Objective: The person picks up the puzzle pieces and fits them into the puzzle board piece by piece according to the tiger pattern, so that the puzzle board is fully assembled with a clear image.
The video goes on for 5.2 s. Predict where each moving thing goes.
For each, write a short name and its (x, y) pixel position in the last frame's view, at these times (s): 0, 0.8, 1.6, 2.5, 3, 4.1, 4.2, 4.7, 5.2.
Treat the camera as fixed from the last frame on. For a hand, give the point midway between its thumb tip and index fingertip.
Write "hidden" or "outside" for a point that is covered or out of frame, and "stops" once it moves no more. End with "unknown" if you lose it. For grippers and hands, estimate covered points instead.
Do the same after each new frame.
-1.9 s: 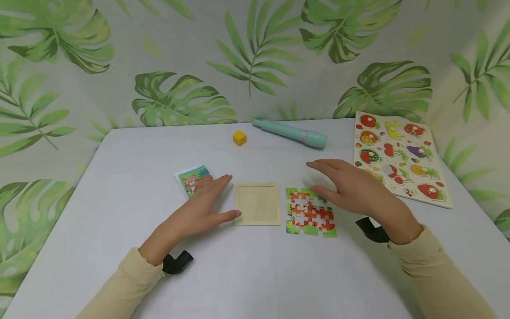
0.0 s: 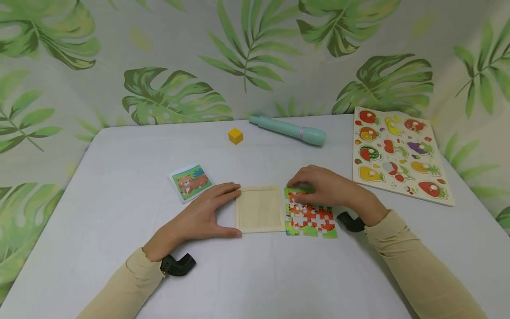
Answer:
green and orange corner puzzle piece: (291, 193) (291, 193) (291, 193) (282, 190) (275, 188) (252, 193) (251, 194) (246, 198) (246, 199)
right hand: (295, 194) (294, 194) (295, 193) (287, 190) (279, 188) (257, 192) (256, 193) (252, 196) (250, 197)

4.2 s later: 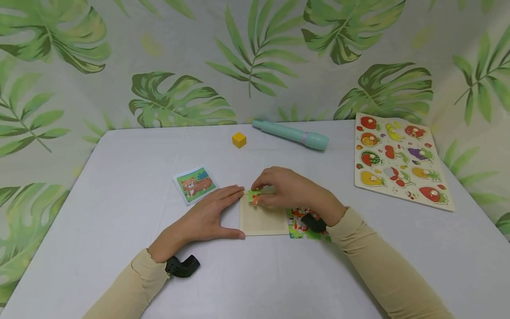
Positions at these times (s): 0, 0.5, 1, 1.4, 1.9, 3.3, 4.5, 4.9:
right hand: (259, 196) (255, 199) (254, 200) (253, 200) (254, 201) (260, 197) (284, 198) (293, 197)

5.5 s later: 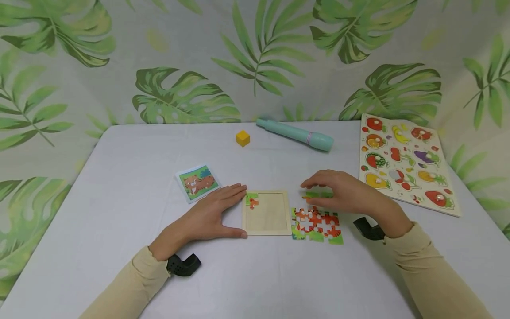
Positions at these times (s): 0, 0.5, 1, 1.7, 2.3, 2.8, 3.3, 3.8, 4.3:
green and orange edge puzzle piece: (312, 195) (312, 195) (312, 198) (311, 197) (309, 194) (304, 194) (301, 193) (293, 191) (285, 193)
right hand: (308, 196) (314, 196) (315, 199) (314, 199) (312, 195) (308, 194) (304, 193) (296, 193) (288, 193)

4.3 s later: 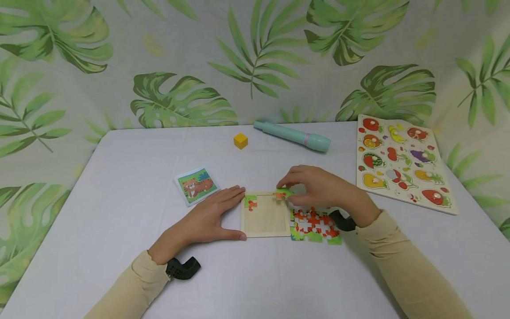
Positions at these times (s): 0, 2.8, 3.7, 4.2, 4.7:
green and orange edge puzzle piece: (283, 194) (262, 201) stops
right hand: (287, 194) (267, 201) stops

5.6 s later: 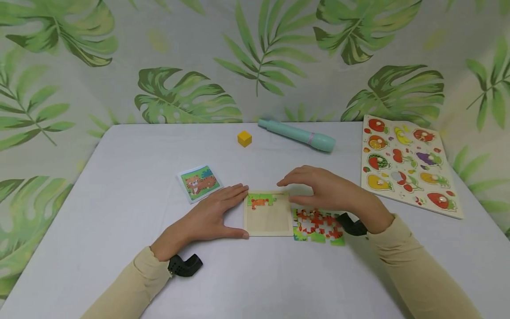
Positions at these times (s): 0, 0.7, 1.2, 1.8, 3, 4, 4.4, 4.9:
right hand: (287, 194) (304, 199) (316, 195) (327, 193) (333, 200) stops

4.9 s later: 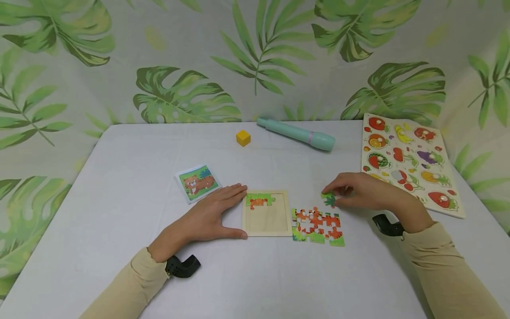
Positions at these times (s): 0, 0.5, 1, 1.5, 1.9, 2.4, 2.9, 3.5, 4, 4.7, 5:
green puzzle piece with dark leaf: (329, 200) (329, 200) (327, 198) (324, 195) (320, 192) (311, 189) (302, 188) (295, 190) (292, 192) (283, 199) (281, 200)
right hand: (332, 199) (331, 200) (330, 198) (328, 195) (324, 192) (316, 189) (306, 189) (300, 189) (296, 191) (286, 198) (284, 199)

